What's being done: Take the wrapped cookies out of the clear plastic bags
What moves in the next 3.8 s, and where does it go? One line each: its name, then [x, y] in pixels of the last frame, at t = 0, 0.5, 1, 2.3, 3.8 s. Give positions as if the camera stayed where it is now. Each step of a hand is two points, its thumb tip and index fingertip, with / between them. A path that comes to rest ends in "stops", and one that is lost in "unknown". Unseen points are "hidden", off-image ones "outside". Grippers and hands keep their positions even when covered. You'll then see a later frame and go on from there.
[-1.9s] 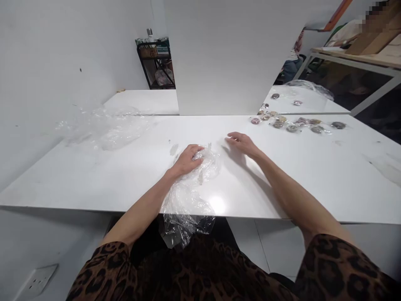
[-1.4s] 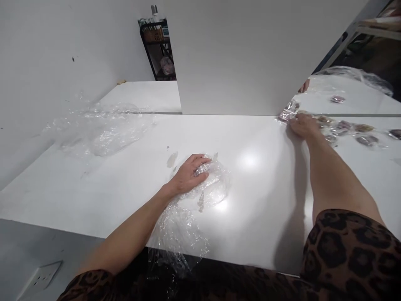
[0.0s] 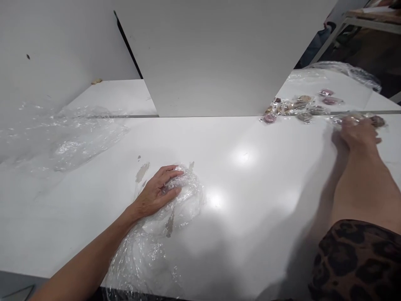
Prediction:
clear plastic bag: [158, 224] [161, 222] [157, 232] outside outside
pile of wrapped cookies: [301, 109] [299, 108] [309, 107] [299, 154] [299, 154]
dark wrapped cookie: [376, 121] [367, 122] stops
left hand: [180, 189]/[184, 174] [179, 188]/[183, 173] [178, 184]/[184, 173] [161, 195]/[173, 187] [163, 199]/[169, 168]
right hand: [351, 115]/[376, 118] [264, 123]/[270, 108] [281, 123]/[281, 115] [132, 186]/[154, 195] unknown

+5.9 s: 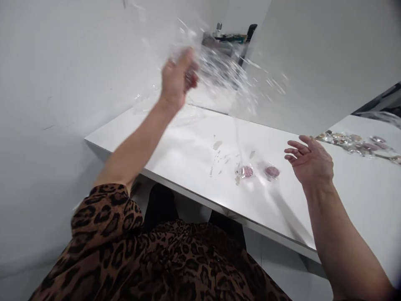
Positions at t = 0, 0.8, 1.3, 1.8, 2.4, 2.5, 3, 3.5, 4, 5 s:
clear plastic bag: [216, 67] [162, 104] [162, 104] hidden hidden hidden hidden hidden hidden hidden
clear plastic bag: hidden hidden hidden [212, 97] [212, 97] [212, 97] [214, 103] [226, 132] [226, 132] [266, 142]
pink wrapped cookie: [272, 172] [271, 171] [251, 170] [246, 168] stops
brown wrapped cookie: hidden hidden hidden [209, 97] [209, 97] [209, 97] [215, 103] [232, 134] [232, 134] [258, 150]
heap of empty clear plastic bags: [160, 109] [160, 109] [160, 109] [160, 109] [160, 109] [160, 109] [160, 109] [176, 114] [210, 86] [217, 96]
left hand: [185, 52]/[190, 60] [204, 131]/[194, 115] [243, 177]/[247, 162] [233, 156]/[236, 148] [210, 111]/[209, 103] [209, 108]/[207, 98] [213, 105]/[212, 107] [200, 139]/[195, 128] [204, 96]/[200, 95] [257, 120]/[250, 132]
right hand: [306, 138]/[300, 139] [265, 173]/[271, 172] [249, 167]/[251, 169] [255, 153]/[252, 157] [246, 156]/[242, 161] [246, 156]/[243, 160] [247, 155]/[244, 161] [246, 155]/[244, 161] [248, 155]/[244, 161] [274, 145]/[266, 143]

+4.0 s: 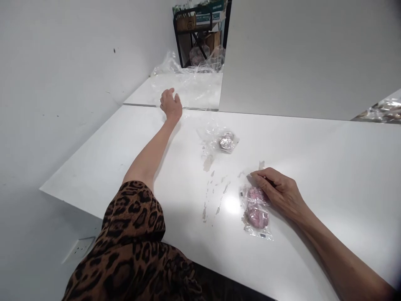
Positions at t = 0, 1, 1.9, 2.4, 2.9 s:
clear plastic bag: [219, 139] [281, 149] [259, 159] [262, 142] [257, 148]
brown wrapped cookie: [227, 141] [270, 165] hidden hidden hidden
heap of empty clear plastic bags: [185, 79] [184, 91] stops
left hand: [179, 94]/[175, 94] [262, 129]/[253, 143] [260, 168]/[247, 155] [228, 149]/[246, 154] [256, 162]/[252, 154]
right hand: [254, 176]/[251, 181] [302, 174]/[283, 158] [277, 179]/[287, 172] [285, 177]/[288, 167] [272, 181]/[278, 161]

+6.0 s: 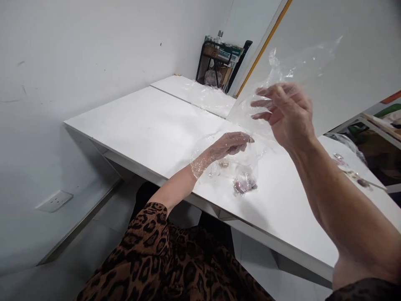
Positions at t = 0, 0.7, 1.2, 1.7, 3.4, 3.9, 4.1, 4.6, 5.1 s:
clear plastic bag: [257, 117] [207, 92] [188, 82] hidden hidden hidden hidden hidden hidden
pink wrapped cookie: [246, 173] [246, 173] [250, 171] [279, 176] [257, 172] [299, 179] hidden hidden hidden
pink wrapped cookie: [241, 186] [241, 186] [241, 186] [241, 186] [251, 172] [294, 182] hidden hidden hidden
golden wrapped cookie: [224, 163] [224, 163] [225, 162] [243, 173] [254, 162] [302, 174] hidden hidden hidden
brown wrapped cookie: [250, 183] [250, 183] [250, 183] [250, 183] [250, 166] [296, 177] hidden hidden hidden
right hand: [275, 87]/[275, 91] [274, 162]/[275, 161] [244, 171]/[249, 169] [270, 175]/[276, 173] [253, 166]/[248, 160] [293, 172]/[289, 175] unknown

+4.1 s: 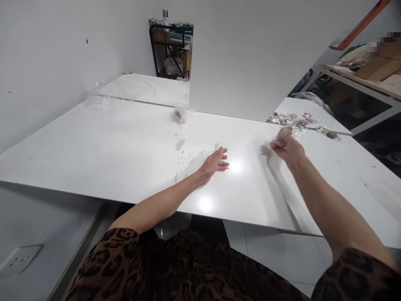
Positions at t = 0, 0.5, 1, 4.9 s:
clear plastic bag: [180, 113] [180, 113] [180, 113] [214, 153]
left hand: [223, 145]/[227, 150] [223, 145]/[228, 154] [205, 135]/[212, 137] [207, 149]/[204, 148]

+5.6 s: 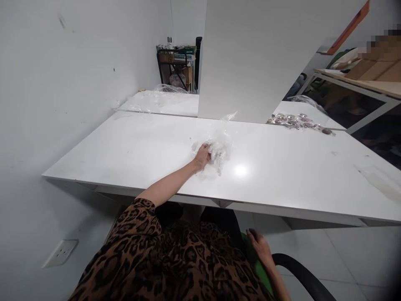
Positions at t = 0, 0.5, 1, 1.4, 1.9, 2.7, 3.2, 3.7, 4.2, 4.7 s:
clear plastic bag: [219, 149] [218, 148] [223, 133] [230, 126] [236, 131] [216, 151] [222, 153] [213, 151] [236, 100] [220, 120]
brown wrapped cookie: hidden hidden [210, 142] [217, 138] [204, 139] [206, 146] [190, 148] [194, 148] [204, 151] [204, 151]
tan wrapped cookie: hidden hidden hidden hidden [200, 154] [200, 154] [207, 160] [219, 169] [213, 163] [213, 163]
left hand: [215, 141]/[212, 143] [216, 144]/[209, 139] [204, 135]/[207, 136] [209, 142]/[209, 141] [181, 124]/[182, 125] [195, 104]/[197, 107] [164, 106]/[161, 109] [172, 89]/[175, 94] [170, 81]/[176, 90] unknown
right hand: [247, 231]/[245, 235] [220, 140]/[226, 144] [240, 106]/[244, 114] [241, 81]/[244, 84] [274, 112]/[277, 116] [219, 161]/[219, 154] [268, 119]/[267, 124] [221, 136]/[221, 139] unknown

